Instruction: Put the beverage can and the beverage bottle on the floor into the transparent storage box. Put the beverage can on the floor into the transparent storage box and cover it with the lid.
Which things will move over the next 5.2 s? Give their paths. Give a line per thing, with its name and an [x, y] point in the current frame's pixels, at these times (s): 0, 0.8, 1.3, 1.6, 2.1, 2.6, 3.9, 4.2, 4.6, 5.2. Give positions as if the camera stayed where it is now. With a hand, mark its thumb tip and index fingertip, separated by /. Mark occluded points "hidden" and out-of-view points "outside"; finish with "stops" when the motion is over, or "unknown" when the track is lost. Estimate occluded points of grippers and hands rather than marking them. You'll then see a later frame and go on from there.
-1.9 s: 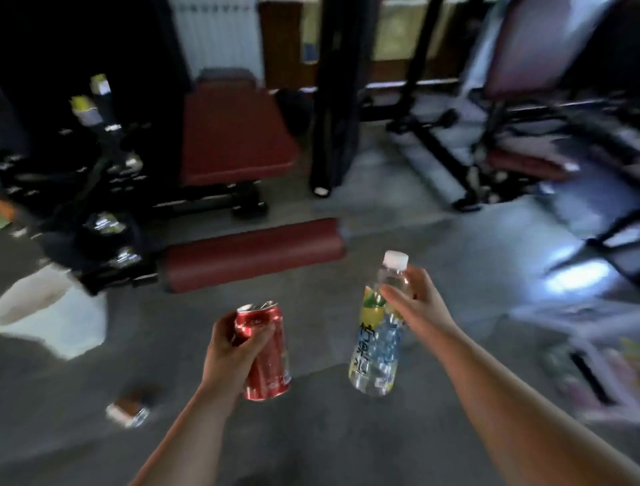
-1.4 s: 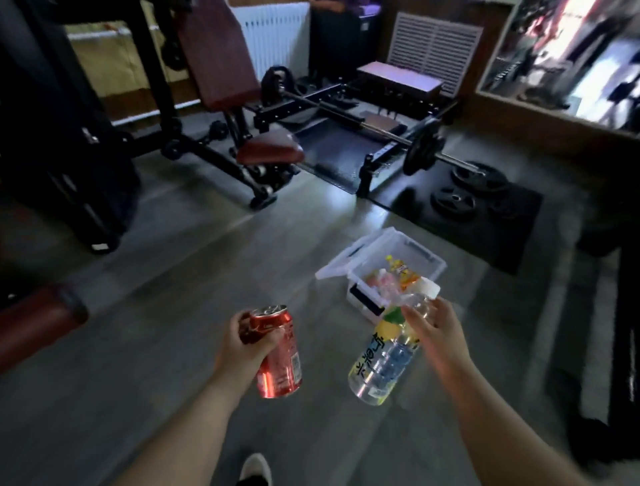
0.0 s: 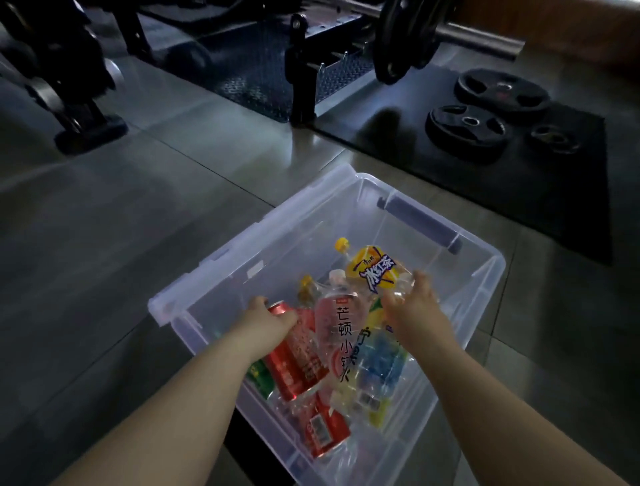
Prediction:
red cola can: [291, 353] [256, 331] stops
clear bottle with white cap and yellow-blue label: [380, 356] [370, 326] stops
left hand: [294, 312]/[268, 299] [45, 362]/[57, 349] unknown
right hand: [383, 288]/[407, 269] [327, 278]/[321, 292] unknown

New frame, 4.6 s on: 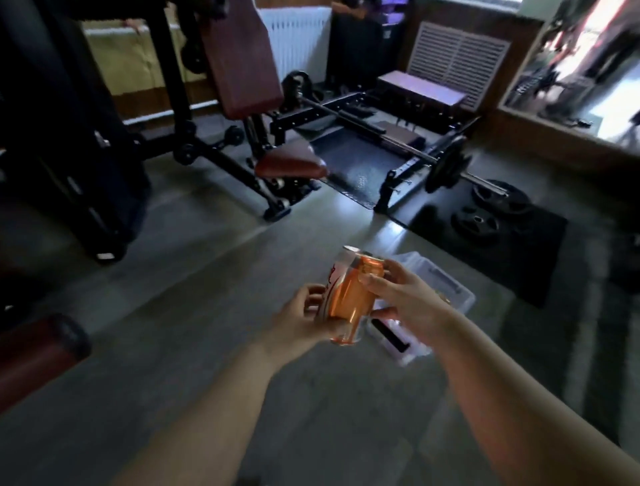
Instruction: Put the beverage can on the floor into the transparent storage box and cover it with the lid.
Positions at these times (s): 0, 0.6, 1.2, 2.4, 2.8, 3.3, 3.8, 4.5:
orange and white soda can: [351, 296] [451, 273] [408, 304] [398, 293] stops
transparent box lid with black handle: [378, 280] [378, 280] [378, 280] [393, 271] [413, 273] [418, 304] [408, 298] [405, 297]
left hand: [348, 330]/[334, 293] [457, 280]/[446, 268] [410, 304]/[403, 297] [400, 283]/[389, 273] [430, 291]/[421, 278] [444, 311]/[432, 300] [421, 305]/[410, 291] [382, 292]/[370, 284]
right hand: [356, 277]/[356, 264] [454, 261]/[456, 256] [413, 293]/[414, 293] [447, 306]/[458, 305] [458, 271]/[468, 276] [464, 295]/[466, 290] [455, 296]/[461, 292] [448, 295]/[462, 290]

